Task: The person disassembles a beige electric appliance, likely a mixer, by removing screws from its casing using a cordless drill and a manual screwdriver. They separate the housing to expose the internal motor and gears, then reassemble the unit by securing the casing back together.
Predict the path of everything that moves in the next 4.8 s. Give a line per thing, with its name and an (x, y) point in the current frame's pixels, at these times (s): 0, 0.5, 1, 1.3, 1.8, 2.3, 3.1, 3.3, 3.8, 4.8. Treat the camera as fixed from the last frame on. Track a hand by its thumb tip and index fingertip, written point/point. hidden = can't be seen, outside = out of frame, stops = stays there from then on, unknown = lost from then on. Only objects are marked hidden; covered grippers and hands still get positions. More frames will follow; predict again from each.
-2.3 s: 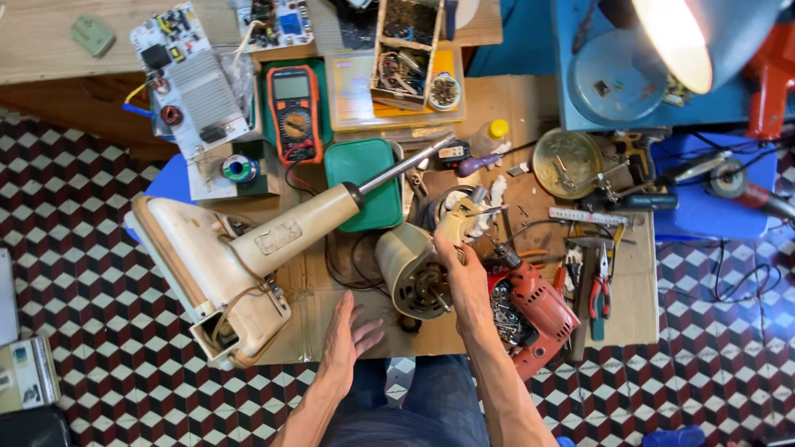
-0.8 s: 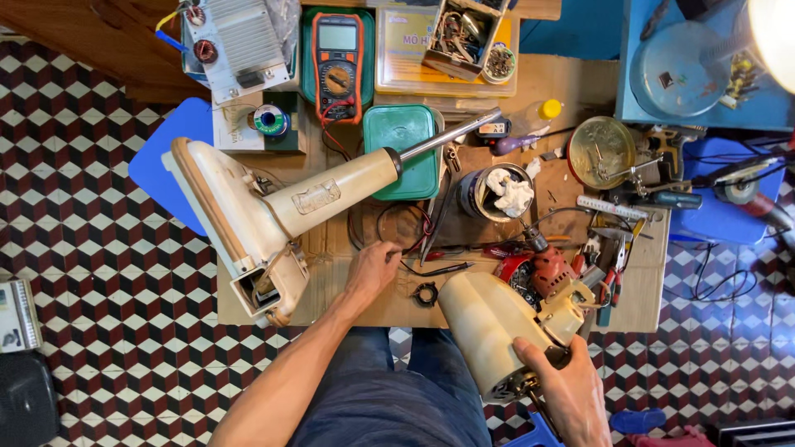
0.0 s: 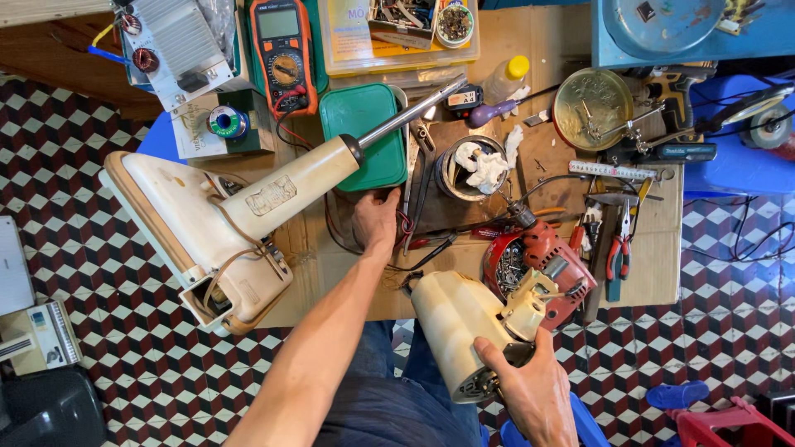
beige motor housing with bracket: (470, 333) (441, 306) (408, 268) (397, 257) (408, 244) (431, 248) (432, 243) (425, 248) (430, 247) (418, 248)
thin metal punch rod: hidden hidden hidden (370, 217) (365, 179) (477, 117) hidden hidden hidden hidden
red and black test leads: (400, 236) (340, 232) (335, 224) stops
left hand: (398, 193)/(385, 206) (395, 216)/(387, 222) (357, 257)/(354, 256) (372, 243)/(371, 243) (370, 210)/(360, 192) (481, 137)/(477, 131) (483, 142)/(482, 136) (483, 143)/(480, 136) (483, 146)/(482, 139) (468, 173)/(465, 164)
right hand: (478, 339)/(523, 334) (451, 309)/(498, 290) (409, 250)/(459, 249) (394, 241)/(445, 244) (420, 224)/(456, 230) (430, 218)/(469, 214) (436, 214)/(466, 211) (433, 219)/(463, 215) (445, 237)/(477, 207) (458, 228)/(468, 217)

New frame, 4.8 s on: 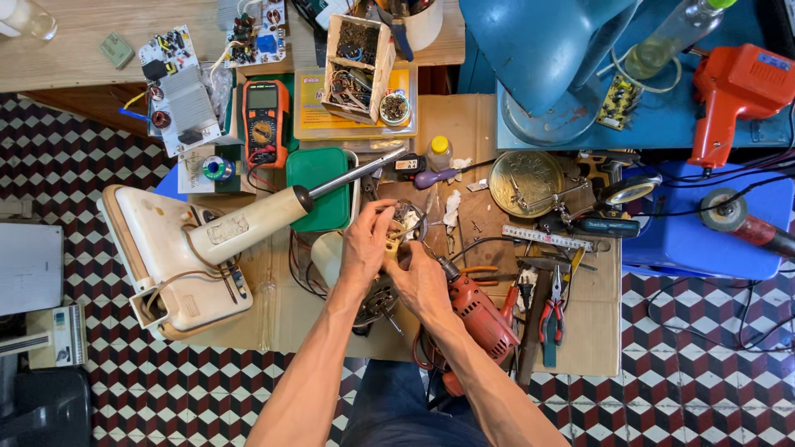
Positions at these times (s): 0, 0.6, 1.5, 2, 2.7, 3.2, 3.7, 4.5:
beige motor housing with bracket: (348, 273) (341, 262) (341, 270) (345, 275) (338, 272) (334, 271) (345, 257) (349, 262)
wooden-handled hammer: (537, 310) (537, 310) (537, 310) (537, 310) (537, 310) (537, 310) (537, 310) (546, 296)
thin metal punch rod: hidden (404, 221) (404, 208) (415, 216) (422, 224) (419, 221) (425, 209) (432, 210)
left hand: (390, 211)/(393, 205) (392, 196)/(395, 195) (395, 183)/(400, 178) (403, 188)/(408, 186) (397, 193)/(399, 193) (383, 195)/(385, 194) (398, 190)/(398, 188) (402, 193)/(400, 192)
right hand: (386, 260)/(405, 253) (353, 281)/(404, 251) (342, 247)/(391, 257) (348, 244)/(393, 253) (351, 263)/(392, 260) (363, 261)/(381, 261) (554, 281)/(554, 291) (535, 314)/(556, 309)

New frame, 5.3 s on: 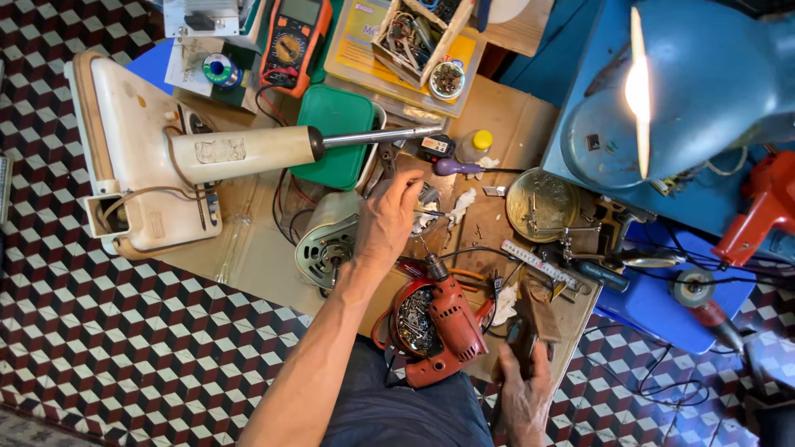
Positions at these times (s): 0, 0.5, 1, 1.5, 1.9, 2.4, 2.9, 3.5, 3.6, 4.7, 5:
wooden-handled hammer: (534, 325) (515, 214) (471, 171) (486, 171) (522, 224) (498, 217) (485, 209) (475, 196) (474, 196) (429, 183) (430, 182)
thin metal punch rod: (429, 212) (438, 217) (410, 174) hidden hidden hidden (444, 214) (440, 213) (442, 213) hidden hidden
left hand: (416, 188)/(415, 177) (412, 180)/(416, 179) (384, 155)/(398, 149) (420, 173)/(417, 169) (426, 176)/(422, 171) (426, 184)/(425, 173) (428, 184)/(424, 179) (428, 186)/(422, 181) (428, 187)/(422, 180) (432, 193)/(402, 144) (433, 190)/(404, 143)
right hand: (504, 342)/(506, 344) (494, 245)/(499, 241) (447, 186)/(452, 198) (464, 197)/(470, 197) (496, 247)/(506, 237) (481, 245)/(493, 231) (478, 246)/(490, 222) (475, 232)/(488, 201) (473, 232)/(483, 202) (446, 220)/(449, 177) (448, 223)/(453, 183)

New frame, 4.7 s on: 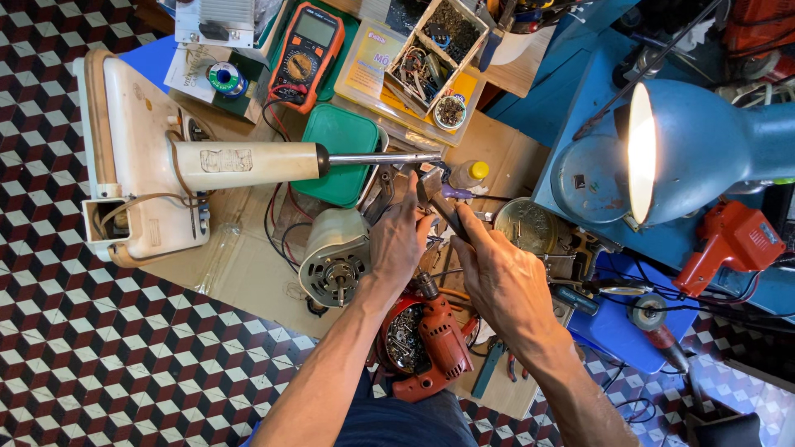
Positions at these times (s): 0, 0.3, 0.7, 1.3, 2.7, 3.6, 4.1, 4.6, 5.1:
wooden-handled hammer: (446, 211) (446, 211) (448, 206) (453, 219) (519, 374) (507, 374) (512, 352) (513, 313) (513, 313)
thin metal punch rod: hidden hidden hidden hidden (429, 232) (425, 243) (425, 243) (429, 251) (445, 260)
left hand: (432, 219)/(409, 170) (433, 216)/(411, 169) (433, 218)/(413, 172) (437, 219)/(432, 218) (425, 206)/(420, 206) (413, 340)/(413, 311) (243, 284)/(258, 286) (311, 224)/(355, 256) (315, 233)/(342, 252)
right hand: (458, 247)/(462, 207) (458, 250)/(465, 212) (459, 251)/(470, 211) (460, 250)/(467, 214) (504, 391)/(527, 381) (488, 386)/(504, 378) (489, 362)/(508, 352) (439, 264)/(438, 259) (421, 246)/(427, 246)

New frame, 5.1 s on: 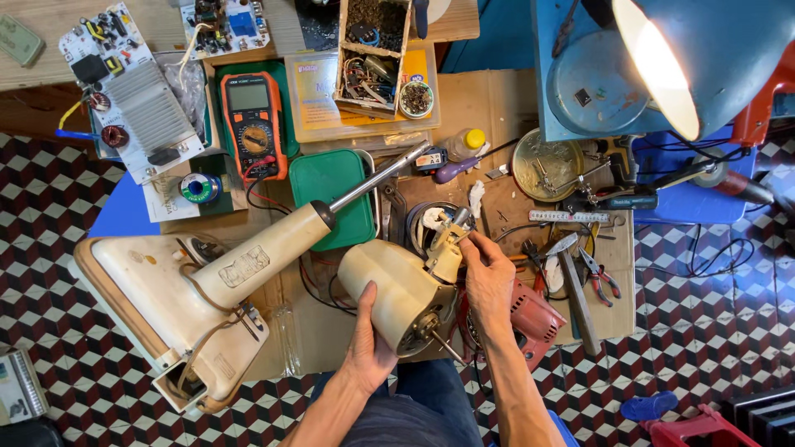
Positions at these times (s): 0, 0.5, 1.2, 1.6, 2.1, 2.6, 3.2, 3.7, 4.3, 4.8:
red-orange corded drill: (532, 317) (532, 317) (524, 317) (528, 313) (663, 408) (582, 304) (576, 296) (573, 297) (568, 301) (569, 302)
right hand: (466, 242)/(469, 235) (471, 243)/(473, 219) (521, 343)/(520, 338) (539, 341)/(531, 342) (692, 408)/(668, 368) (578, 349)/(608, 306) (567, 334)/(597, 294) (567, 338)/(594, 292) (561, 341)/(589, 295) (560, 341)/(588, 294)

